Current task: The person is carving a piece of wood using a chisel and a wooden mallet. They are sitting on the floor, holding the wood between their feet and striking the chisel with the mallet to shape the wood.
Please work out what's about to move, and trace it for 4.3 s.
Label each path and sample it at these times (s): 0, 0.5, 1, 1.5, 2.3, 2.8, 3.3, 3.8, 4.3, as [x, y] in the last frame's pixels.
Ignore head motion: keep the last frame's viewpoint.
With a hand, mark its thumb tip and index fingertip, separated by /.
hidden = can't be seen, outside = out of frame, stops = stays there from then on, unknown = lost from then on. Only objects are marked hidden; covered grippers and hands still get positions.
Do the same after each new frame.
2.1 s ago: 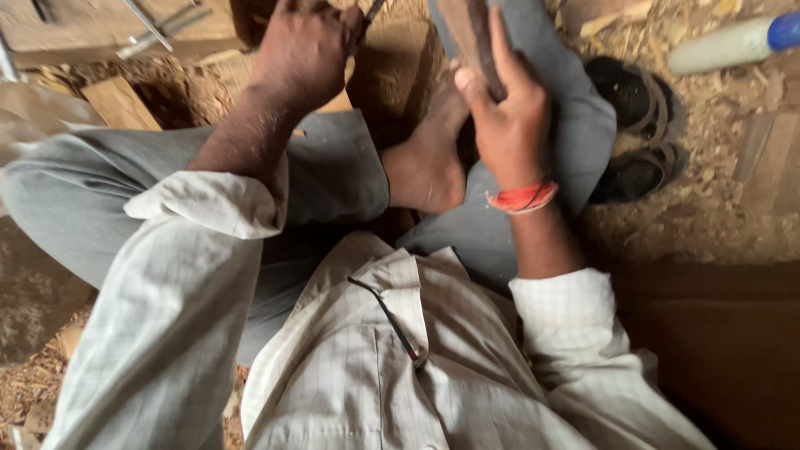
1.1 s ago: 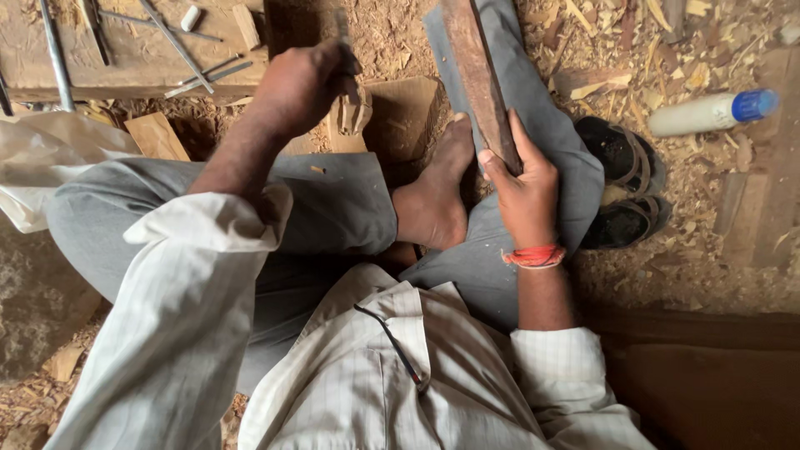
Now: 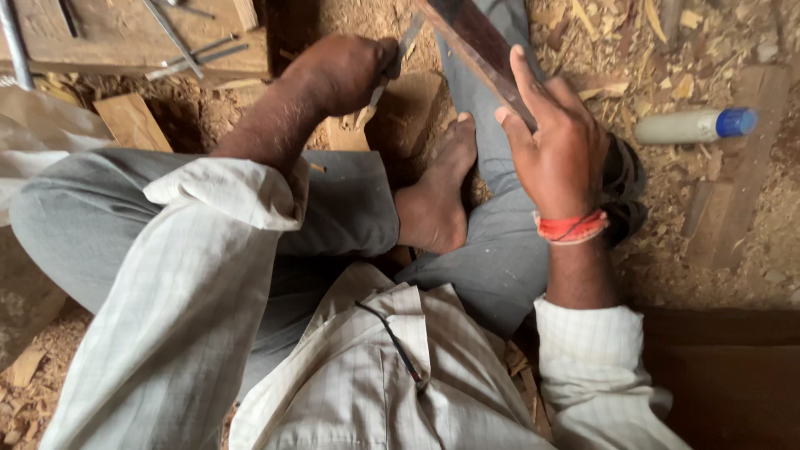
dark wooden mallet stick: [478, 53] [510, 29] [473, 38] [449, 50] [449, 39] [439, 36] [456, 49] [457, 121] [460, 120]
wide flat steel chisel: [392, 65] [396, 56] [395, 64] [391, 74] [387, 68] [379, 61] [361, 68] outside outside
left hand: [386, 81]/[388, 68] [384, 88]/[387, 75] [387, 82]/[382, 72] [387, 84]/[381, 77] [383, 88]/[373, 78] [364, 94]/[367, 75] [371, 81]/[357, 76] outside outside
right hand: [506, 117]/[529, 54] [504, 106]/[544, 46] [489, 119]/[524, 61] [482, 134]/[508, 74] [478, 133]/[497, 76] [473, 120]/[487, 54] [474, 126]/[494, 73] [447, 162]/[452, 158] [447, 159]/[452, 156]

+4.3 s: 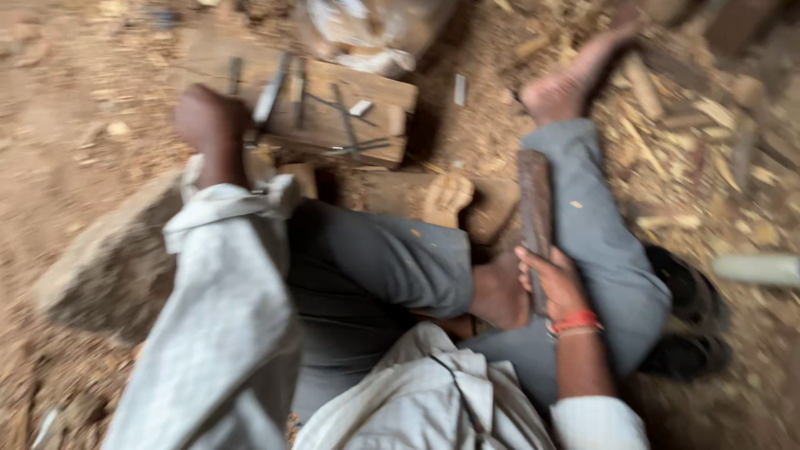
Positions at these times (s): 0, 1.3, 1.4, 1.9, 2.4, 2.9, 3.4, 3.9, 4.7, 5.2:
dark wooden mallet stick: [536, 222] [579, 182] [579, 188] [548, 177] [600, 200] [595, 198] [548, 192] [572, 205] [573, 198] [526, 175]
narrow dark steel chisel: [234, 80] [487, 152] [487, 154] [496, 161] [495, 164] [517, 169] [533, 172] [537, 176] [533, 178] [526, 176]
left hand: [227, 109]/[217, 112] [473, 160]/[476, 148] [476, 159]/[476, 145] [475, 169]/[476, 151] [479, 160]/[483, 144] [484, 170]/[490, 156] [485, 169]/[484, 158] [480, 177]/[477, 171] [475, 182]/[473, 171] [475, 178]/[469, 169]
right hand: [520, 252]/[524, 251] [539, 246]/[589, 201] [542, 244]/[595, 200] [548, 224]/[586, 156] [575, 217]/[628, 170] [559, 199]/[608, 156] [545, 227]/[590, 178] [548, 221]/[607, 188] [540, 216]/[606, 181] [524, 225]/[563, 173]

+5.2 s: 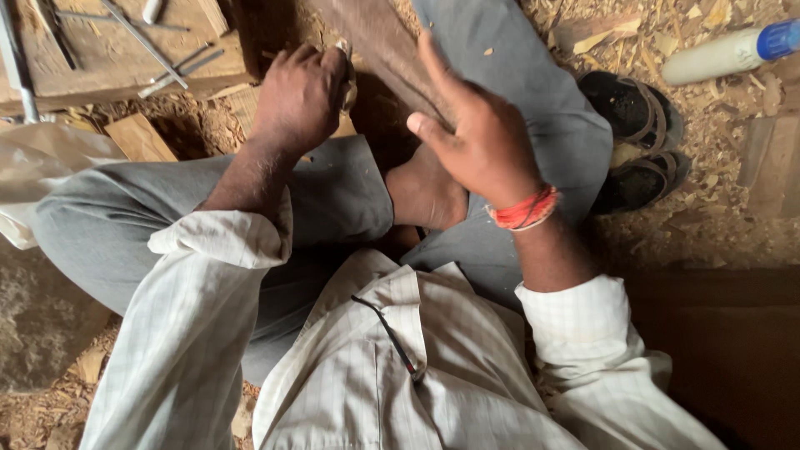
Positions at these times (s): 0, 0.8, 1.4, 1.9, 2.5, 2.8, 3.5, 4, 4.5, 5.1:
dark wooden mallet stick: [381, 53] [443, 51] [433, 49] [385, 51] [352, 55] [355, 65] [393, 73] [376, 63] [429, 91] [441, 106]
narrow dark steel chisel: [342, 56] [305, 47] [311, 59] [315, 50] [313, 49] [319, 59] [317, 59] [312, 55] [143, 33] outside
left hand: [348, 78]/[335, 67] [314, 66]/[303, 45] [314, 47]/[304, 30] [315, 49]/[306, 28] [310, 50]/[304, 30] [316, 56]/[306, 37] [326, 68]/[306, 46] [325, 74]/[306, 55] unknown
right hand: [407, 123]/[427, 31] [447, 114]/[471, 26] [431, 105]/[465, 17] [380, 95]/[403, 3] [373, 107]/[383, 11] [369, 106]/[383, 10] [373, 107]/[410, 21] [400, 115]/[402, 20] [427, 141]/[430, 118] [438, 131]/[438, 128]

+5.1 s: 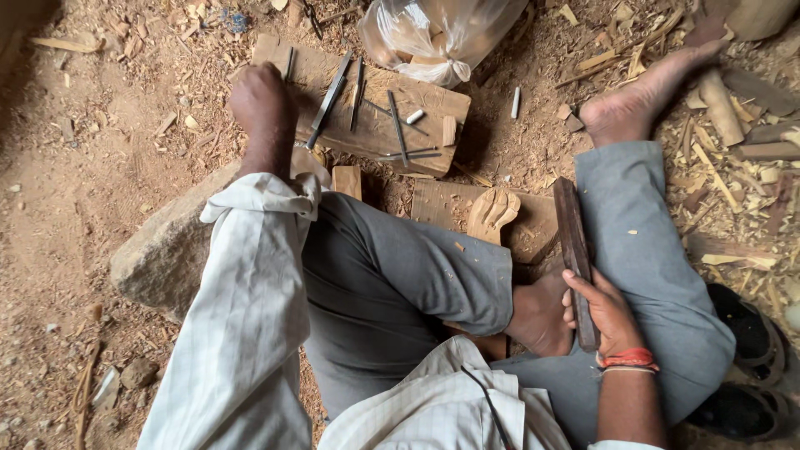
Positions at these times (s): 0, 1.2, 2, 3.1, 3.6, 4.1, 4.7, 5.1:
dark wooden mallet stick: [575, 256] [593, 275] [568, 263] [562, 267] [560, 255] [519, 240] stops
wide flat steel chisel: [335, 87] [301, 74] [499, 173] [546, 234] [555, 273] [520, 272] [482, 271] [490, 270]
narrow dark steel chisel: [288, 70] hidden [265, 119] stops
long white chalk stick: [515, 103] [515, 103] [515, 103] [515, 103] [515, 103] [515, 103] [504, 111] [486, 124]
left hand: [282, 81]/[273, 83] [308, 88]/[299, 88] [495, 191]/[494, 175] [557, 239]/[552, 234] [554, 274]/[527, 275] [527, 304]/[506, 307] [529, 311]/[516, 313] [533, 312]/[520, 312]
right hand: [567, 275]/[564, 271] [558, 282]/[556, 277] [557, 282]/[557, 275] [559, 281]/[558, 269] [558, 283]/[567, 273] [522, 176]/[520, 153] [501, 138]/[502, 134] [489, 130]/[492, 119]

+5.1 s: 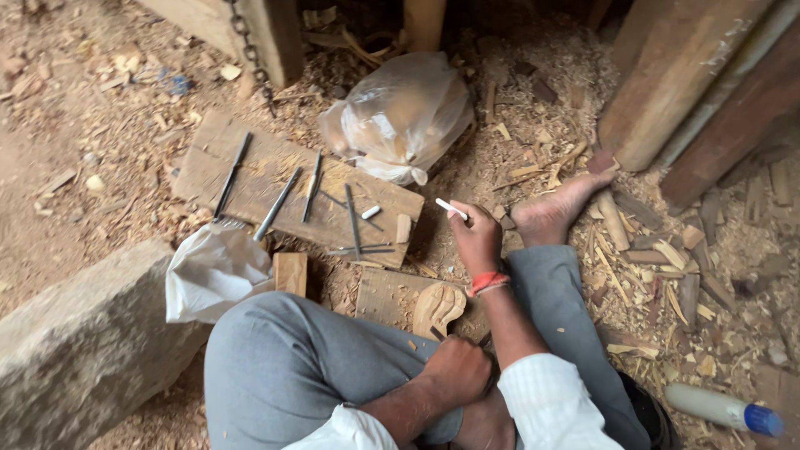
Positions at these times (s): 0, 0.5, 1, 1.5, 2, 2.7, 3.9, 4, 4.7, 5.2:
dark wooden mallet stick: [485, 341] [485, 341] [485, 341] [485, 341] [485, 341] [505, 326] [560, 295] [526, 291] [565, 303] [515, 301]
wide flat steel chisel: [439, 335] hidden hidden hidden hidden [479, 321] [479, 288] [475, 291] [478, 291] hidden
long white chalk stick: [451, 209] [323, 228] [302, 222] [393, 218] [369, 214] [389, 186] hidden hidden hidden hidden
left hand: [481, 376]/[468, 377] [487, 368]/[494, 357] [493, 380]/[498, 368] [491, 379]/[489, 360] [497, 379]/[499, 359] [514, 327]/[503, 324] [507, 280]/[499, 289] [505, 279]/[497, 288] [508, 281]/[503, 290] [497, 275]/[489, 281]
right hand: [449, 212]/[451, 202] [320, 233]/[321, 221] [305, 228]/[307, 221] [392, 219]/[388, 205] [370, 221]/[364, 205] [506, 385]/[521, 365] [524, 371]/[558, 341] [522, 373]/[556, 341] [537, 376]/[577, 349] [513, 373]/[546, 339]

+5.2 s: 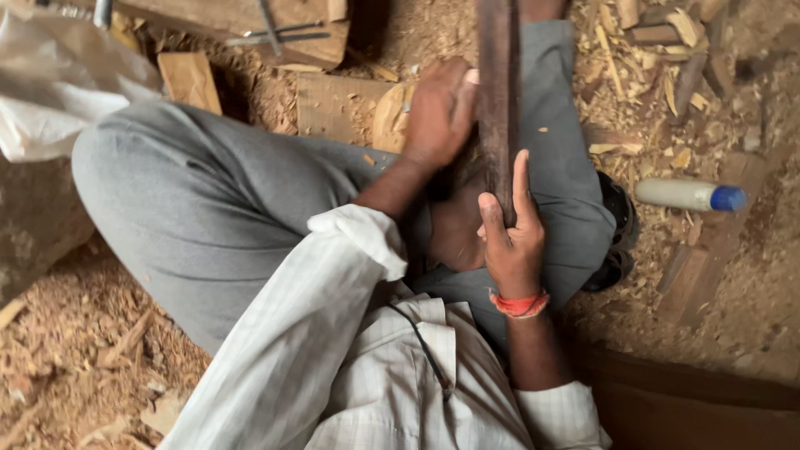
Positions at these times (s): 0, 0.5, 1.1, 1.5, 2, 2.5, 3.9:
dark wooden mallet stick: [498, 106] [560, 116] [569, 118] [563, 105] [522, 105] [539, 115] [482, 107]
left hand: [475, 75]/[465, 88] [413, 13]/[414, 12] [425, 61]/[428, 49] unknown
right hand: [490, 201]/[535, 157] [527, 208]/[566, 172] [555, 156]/[594, 105] [552, 133]/[578, 74] [522, 155]/[557, 97] [523, 154]/[566, 102] [495, 159]/[529, 107]

